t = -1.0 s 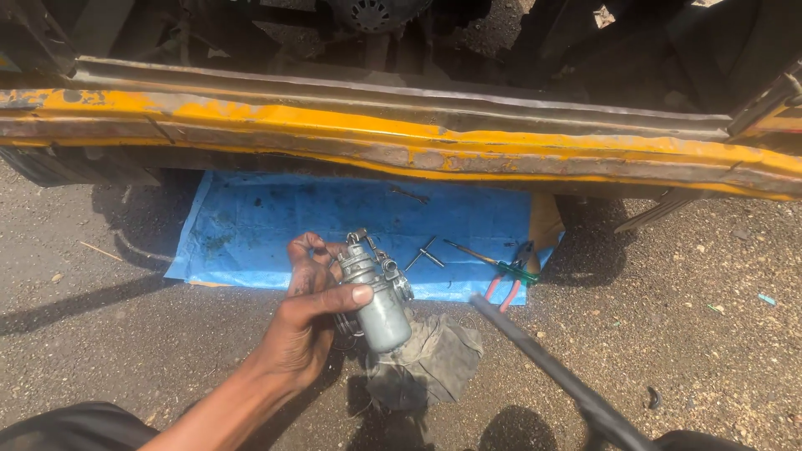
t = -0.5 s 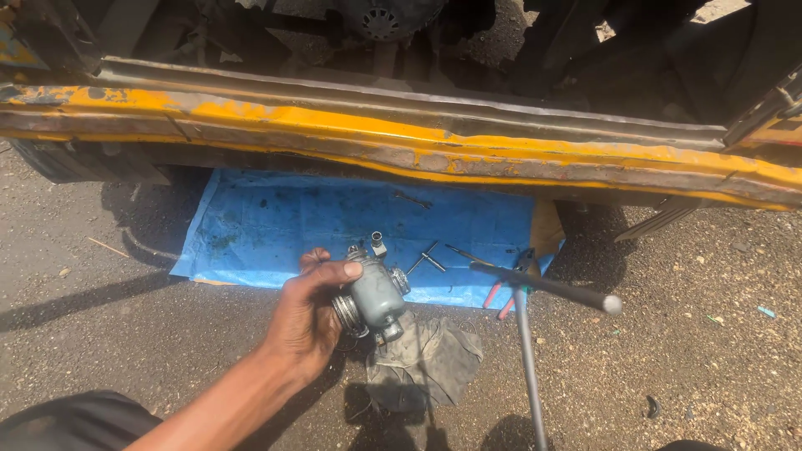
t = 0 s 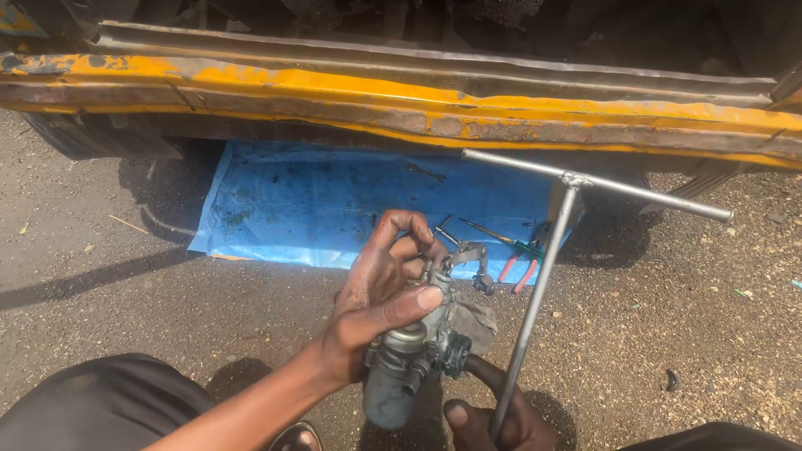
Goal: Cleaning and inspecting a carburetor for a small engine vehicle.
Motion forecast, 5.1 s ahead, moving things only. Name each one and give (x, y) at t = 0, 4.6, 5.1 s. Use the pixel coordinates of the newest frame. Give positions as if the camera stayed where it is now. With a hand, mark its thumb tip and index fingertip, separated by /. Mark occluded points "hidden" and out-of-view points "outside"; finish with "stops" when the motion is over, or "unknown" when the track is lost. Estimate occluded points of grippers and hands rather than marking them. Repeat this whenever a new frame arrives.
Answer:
metal carburetor: (414, 341) (368, 264) (367, 269)
left hand: (419, 290)/(421, 240) (374, 260)/(309, 180) (346, 222)/(299, 174)

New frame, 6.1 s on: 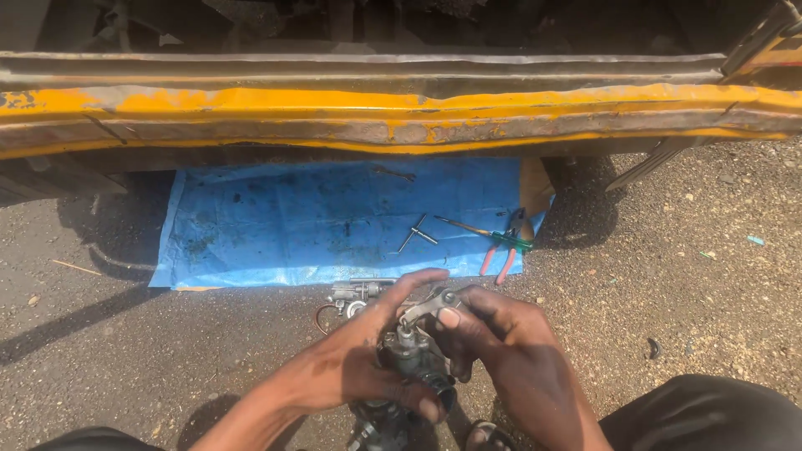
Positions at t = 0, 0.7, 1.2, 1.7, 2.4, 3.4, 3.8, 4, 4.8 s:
metal carburetor: (403, 370) (402, 367) (393, 369) (398, 367) (385, 365) (354, 321) (345, 281) (344, 294) (348, 301)
dirty grey rag: (448, 332) (448, 332) (448, 332) (448, 332) (448, 332) (448, 332) (421, 331) (426, 325) (466, 350)
left hand: (435, 384)/(429, 262) (440, 364)/(443, 320) (421, 358)/(418, 340) (412, 349)/(418, 318) (410, 355)/(410, 341) (372, 287)/(371, 285) (354, 248)/(351, 247) (364, 265)/(356, 261) (379, 264)/(377, 252)
right hand: (442, 319)/(436, 336) (462, 312)/(450, 302) (470, 300)/(454, 320) (484, 290)/(463, 313) (456, 308)/(446, 301) (423, 356)/(401, 321) (433, 342)/(439, 332) (469, 288)/(464, 279) (456, 379)/(444, 372)

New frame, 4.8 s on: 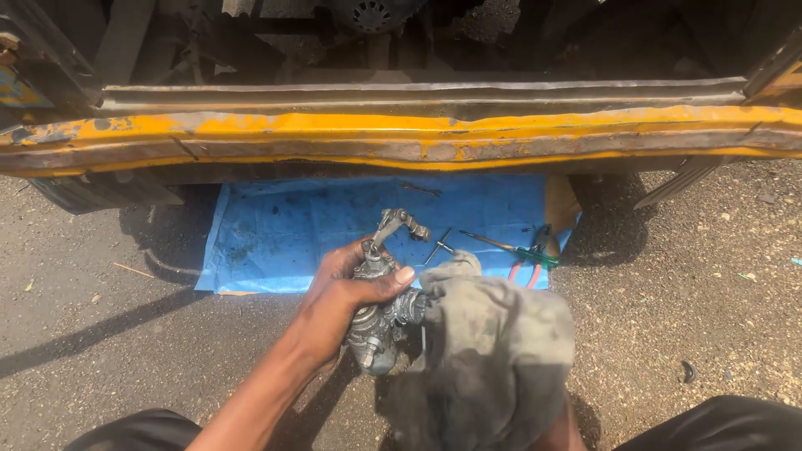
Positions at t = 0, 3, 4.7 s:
dirty grey rag: (489, 357) (445, 359) (465, 346)
left hand: (409, 274)/(406, 262) (408, 302)/(400, 278) (412, 288)/(405, 267)
right hand: (478, 387)/(466, 379) (396, 437)/(391, 417) (439, 354)/(441, 321)

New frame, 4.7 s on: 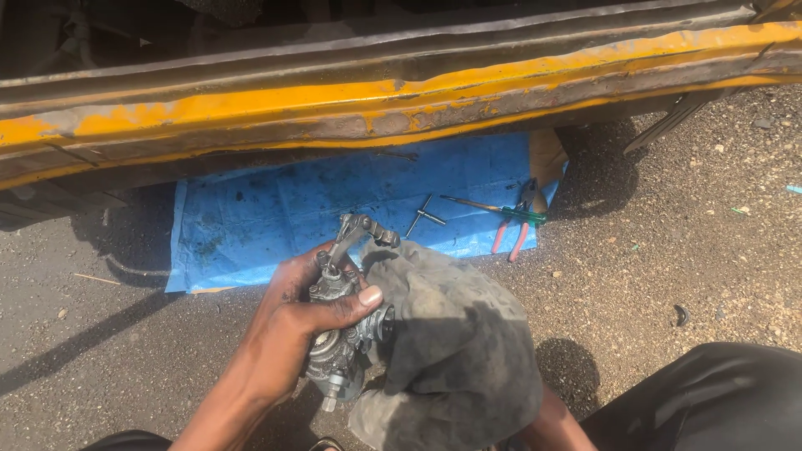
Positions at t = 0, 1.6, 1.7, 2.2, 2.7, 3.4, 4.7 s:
metal carburetor: (341, 319) (322, 318) (321, 318) (346, 309) (379, 322) (337, 315) (328, 325)
dirty grey rag: (451, 345) hidden (401, 352) (409, 334) (423, 315) (445, 305) (439, 310)
left hand: (377, 292)/(371, 261) (358, 315)/(341, 287) (351, 296)/(352, 269) (366, 267)/(359, 271) (421, 316)/(378, 310) (327, 238)/(348, 249) (327, 283)/(327, 296)

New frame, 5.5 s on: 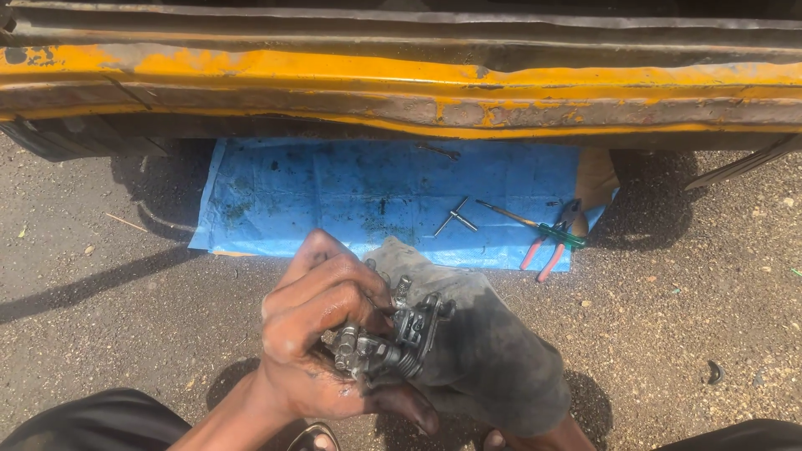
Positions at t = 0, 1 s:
metal carburetor: (395, 341) (423, 348)
left hand: (434, 432)/(380, 334) (436, 377)/(395, 332)
right hand: (401, 393)/(407, 316) (433, 308)/(428, 302)

